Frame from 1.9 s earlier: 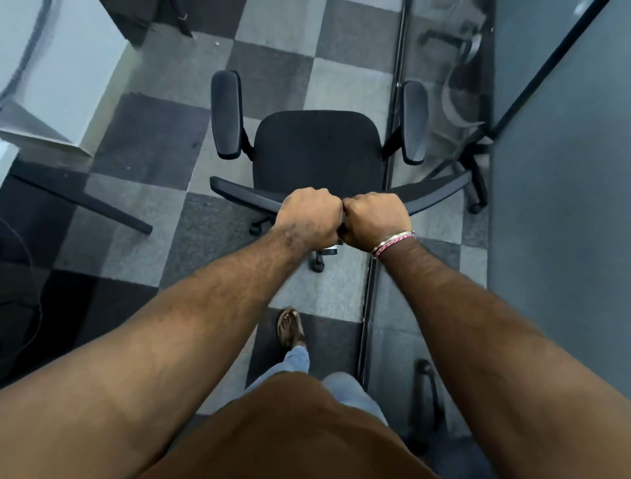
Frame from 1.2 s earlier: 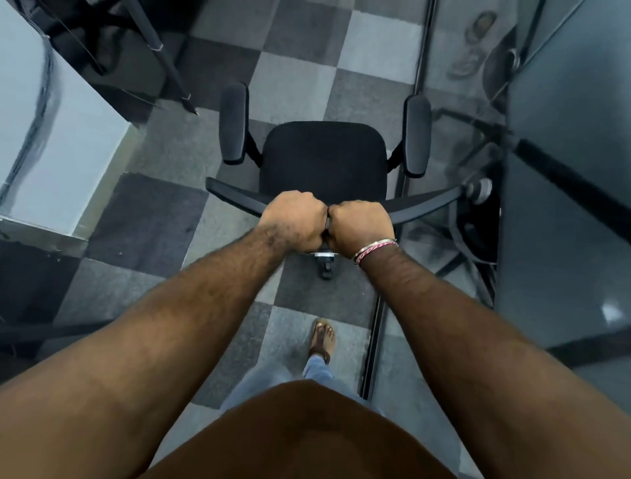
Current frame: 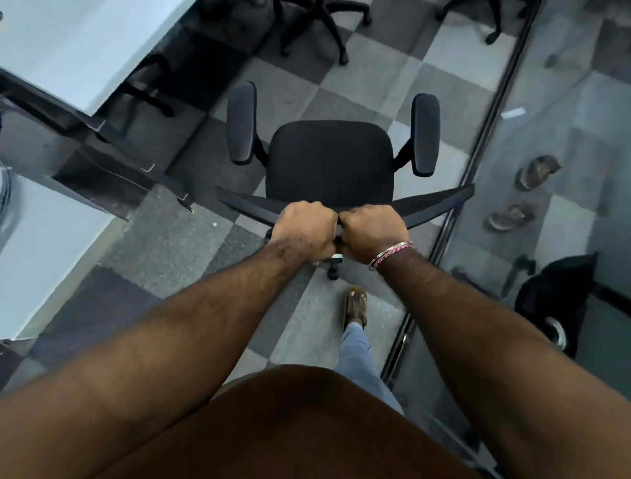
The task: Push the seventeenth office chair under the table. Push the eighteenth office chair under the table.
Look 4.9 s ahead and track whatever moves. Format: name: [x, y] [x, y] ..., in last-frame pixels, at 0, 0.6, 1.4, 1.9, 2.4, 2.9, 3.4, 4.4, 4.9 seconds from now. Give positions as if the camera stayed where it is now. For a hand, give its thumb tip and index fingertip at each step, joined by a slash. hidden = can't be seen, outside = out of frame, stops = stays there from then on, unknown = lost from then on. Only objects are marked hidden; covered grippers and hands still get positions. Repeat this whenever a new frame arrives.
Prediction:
black office chair: [330, 178] [321, 37] outside outside outside outside hidden hidden hidden
left hand: [336, 238]/[323, 233] [344, 95]/[329, 97] outside outside outside [148, 3]/[126, 9] outside outside unknown
right hand: [336, 240]/[352, 233] [342, 93]/[351, 90] outside outside outside [150, 16]/[125, 8] outside outside unknown

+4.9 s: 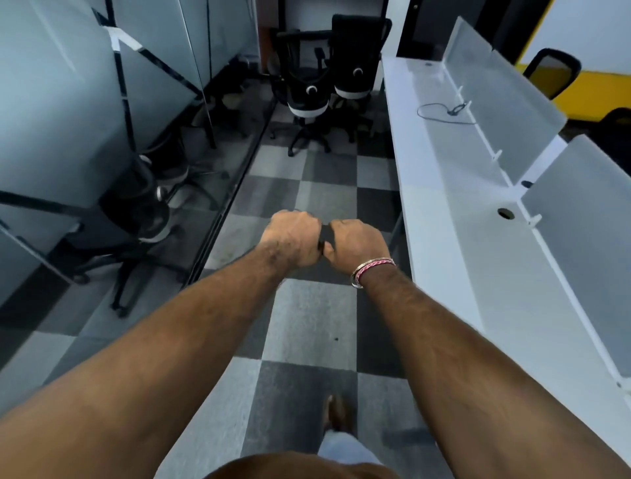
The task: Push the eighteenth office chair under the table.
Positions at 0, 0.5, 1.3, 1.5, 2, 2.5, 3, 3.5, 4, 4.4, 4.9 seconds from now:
black office chair with silver trim: [308, 91] [308, 91] [308, 91] [308, 91] [308, 91] [306, 93] [303, 98] [305, 98] [314, 109] [333, 122] [356, 146]
left hand: [322, 241]/[313, 233] [333, 131]/[330, 130] [309, 70]/[309, 70] [312, 58]/[313, 60] [308, 38]/[308, 40] [308, 30]/[306, 27] [306, 35]/[305, 32] [307, 37]/[304, 34] [300, 46]/[297, 42] [308, 57]/[306, 55] [315, 70]/[312, 67]
right hand: [326, 242]/[335, 232] [340, 132]/[344, 129] [315, 69]/[316, 69] [317, 59]/[318, 59] [312, 40]/[313, 40] [310, 31]/[309, 29] [309, 37]/[310, 38] [308, 39]/[310, 39] [304, 47]/[306, 48] [311, 57]/[313, 57] [317, 71]/[319, 73]

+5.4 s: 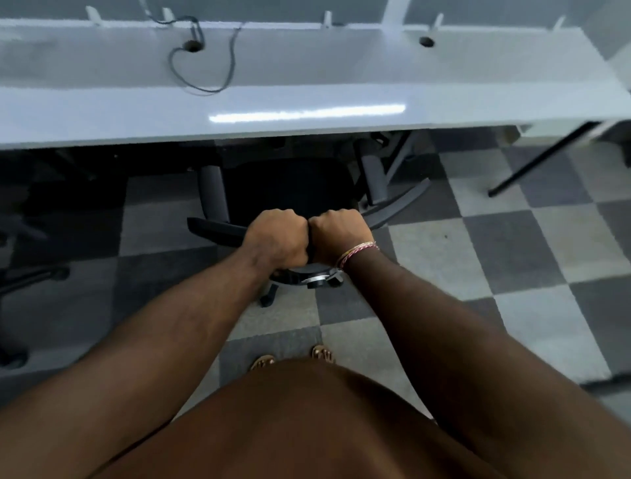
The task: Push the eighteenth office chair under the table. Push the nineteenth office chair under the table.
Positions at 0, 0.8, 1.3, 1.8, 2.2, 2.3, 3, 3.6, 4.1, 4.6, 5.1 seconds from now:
black office chair with silver trim: [298, 209] [409, 258] [475, 261] [519, 232] [537, 187] [537, 180] [558, 155] [560, 142] [566, 143] [559, 140] [559, 140]
left hand: [307, 246]/[292, 247] [392, 286]/[384, 279] [479, 276]/[475, 269] [546, 243]/[538, 237] [575, 189]/[570, 186] [578, 181]/[574, 178] outside [621, 113]/[617, 111] [627, 117]/[619, 113] outside [569, 170]/[553, 169]
right hand: [310, 241]/[321, 240] [408, 283]/[411, 290] [500, 281]/[499, 287] [560, 244]/[564, 251] [586, 192]/[592, 196] [588, 185]/[596, 187] outside [626, 114]/outside [628, 114]/[627, 106] outside [562, 173]/[547, 159]

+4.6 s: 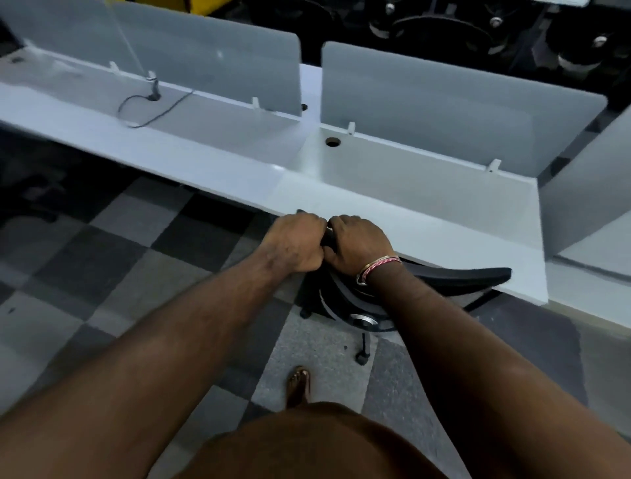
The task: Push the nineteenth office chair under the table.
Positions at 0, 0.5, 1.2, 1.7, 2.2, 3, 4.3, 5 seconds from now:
left hand: [318, 247]/[317, 238] [91, 258]/[90, 252] outside outside outside outside outside outside
right hand: [327, 247]/[335, 230] [98, 260]/[107, 243] outside outside outside outside outside outside

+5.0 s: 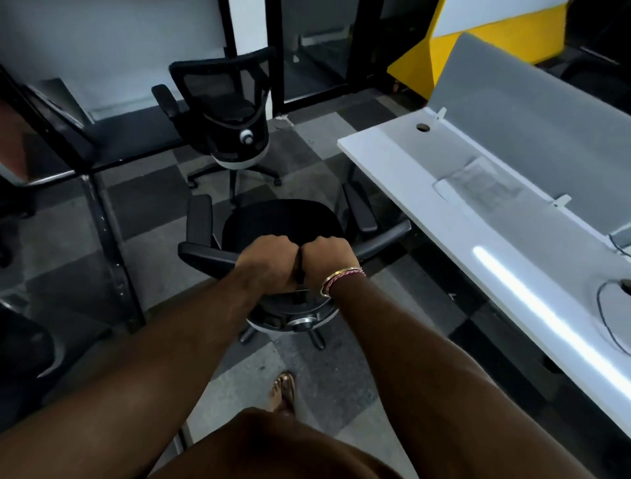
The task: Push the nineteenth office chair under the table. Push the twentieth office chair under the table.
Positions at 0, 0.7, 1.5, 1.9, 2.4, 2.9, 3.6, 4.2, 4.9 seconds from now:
black office chair with silver trim: [291, 257] [374, 349] [471, 475] outside outside outside outside outside outside
left hand: [296, 269]/[285, 272] [407, 458]/[389, 435] outside outside outside outside outside outside [405, 300]/[403, 294]
right hand: [304, 266]/[311, 264] [412, 437]/[421, 438] outside outside outside outside outside outside [418, 298]/[420, 288]

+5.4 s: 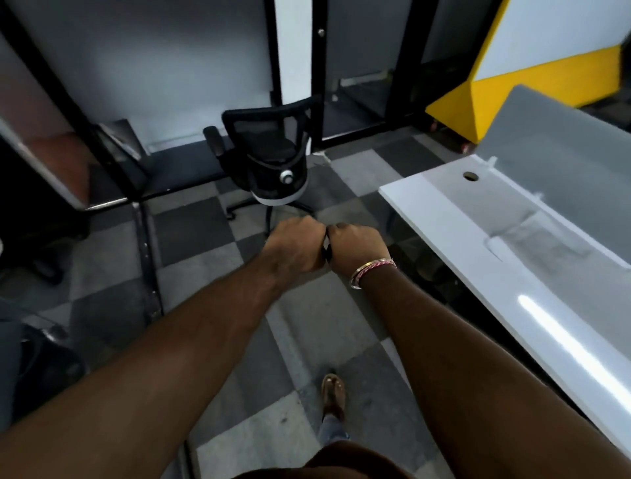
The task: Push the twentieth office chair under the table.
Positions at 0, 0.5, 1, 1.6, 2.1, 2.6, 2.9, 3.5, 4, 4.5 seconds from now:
black mesh-back office chair: [271, 153] [271, 153] [271, 153] [268, 150] [268, 149] [270, 164] [271, 182] [291, 226] [318, 275] [346, 321]
left hand: [320, 244]/[318, 241] [282, 144]/[283, 147] [269, 105]/[268, 108] [278, 112]/[276, 113] [280, 118]/[276, 116] [274, 139]/[270, 139] [270, 161]/[265, 163] [292, 226]/[285, 225] [300, 300]/[298, 299] [316, 376]/[310, 373]
right hand: [332, 246]/[331, 238] [296, 145]/[296, 142] [276, 104]/[277, 103] [280, 111]/[279, 109] [283, 113]/[286, 113] [277, 136]/[282, 137] [272, 159]/[277, 160] [296, 222]/[303, 222] [307, 304]/[316, 305] [324, 379]/[334, 385]

